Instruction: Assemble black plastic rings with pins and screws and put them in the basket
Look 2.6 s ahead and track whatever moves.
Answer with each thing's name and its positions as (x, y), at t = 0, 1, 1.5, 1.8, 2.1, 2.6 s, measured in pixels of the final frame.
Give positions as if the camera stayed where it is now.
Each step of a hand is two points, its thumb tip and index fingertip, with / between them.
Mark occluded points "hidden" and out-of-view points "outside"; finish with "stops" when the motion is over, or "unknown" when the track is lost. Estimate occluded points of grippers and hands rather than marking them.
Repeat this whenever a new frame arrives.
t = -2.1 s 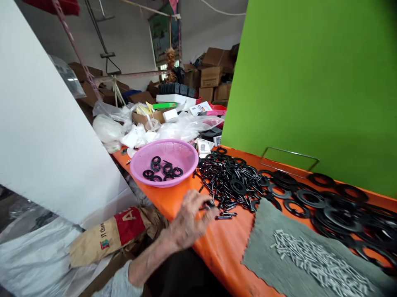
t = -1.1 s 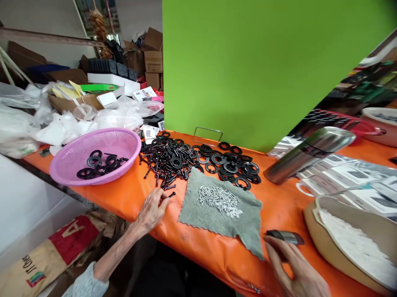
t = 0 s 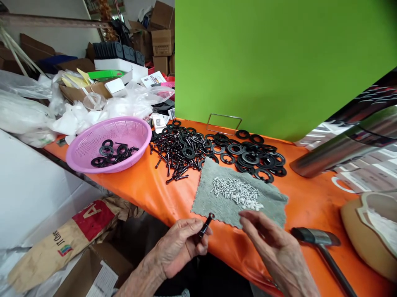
black plastic pin: (206, 225) hidden hidden (238, 235) (237, 232) (230, 231)
black plastic ring: hidden hidden hidden hidden (206, 214) (210, 230)
left hand: (205, 223)/(209, 234) (214, 198)/(218, 201) (232, 163)/(238, 162) (218, 220)/(220, 220) (217, 237)/(222, 222) (227, 251)/(219, 222)

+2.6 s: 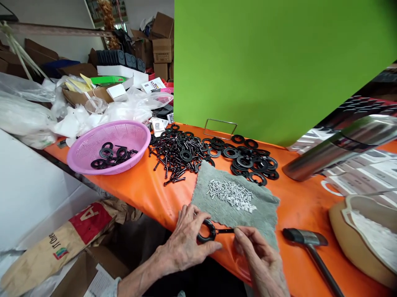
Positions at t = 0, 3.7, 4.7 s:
black plastic pin: (225, 231) (202, 220) (197, 228)
left hand: (222, 251)/(215, 223) (206, 223)/(207, 226) (201, 230)/(203, 236)

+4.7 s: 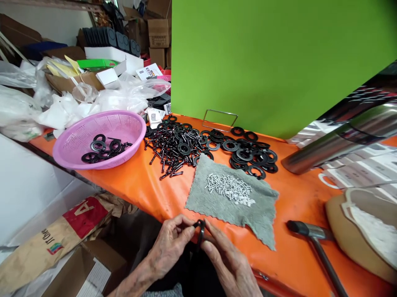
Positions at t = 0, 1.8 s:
right hand: (210, 241)/(206, 222) (209, 237)/(211, 246)

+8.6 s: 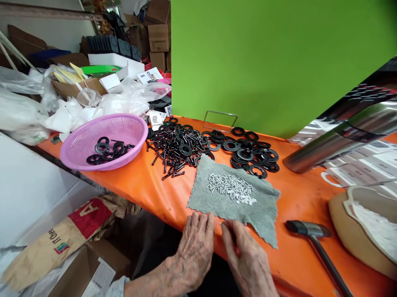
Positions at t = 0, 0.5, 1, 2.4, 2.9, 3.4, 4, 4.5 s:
black plastic pin: hidden (200, 221) (198, 218) (197, 224) (198, 222) (197, 225) (192, 234) hidden
black plastic ring: hidden (207, 229) (206, 228) (200, 228) (202, 227) (201, 232) (196, 244) (196, 262)
small silver screw: hidden hidden hidden (224, 205) (223, 204) (210, 229) (203, 240) hidden
left hand: (203, 240)/(213, 216) (202, 222)/(208, 223) (205, 216)/(204, 222) (199, 224)/(201, 227) (203, 221)/(202, 223) (197, 226)/(201, 227) (194, 235)/(200, 236) (195, 250)/(199, 257)

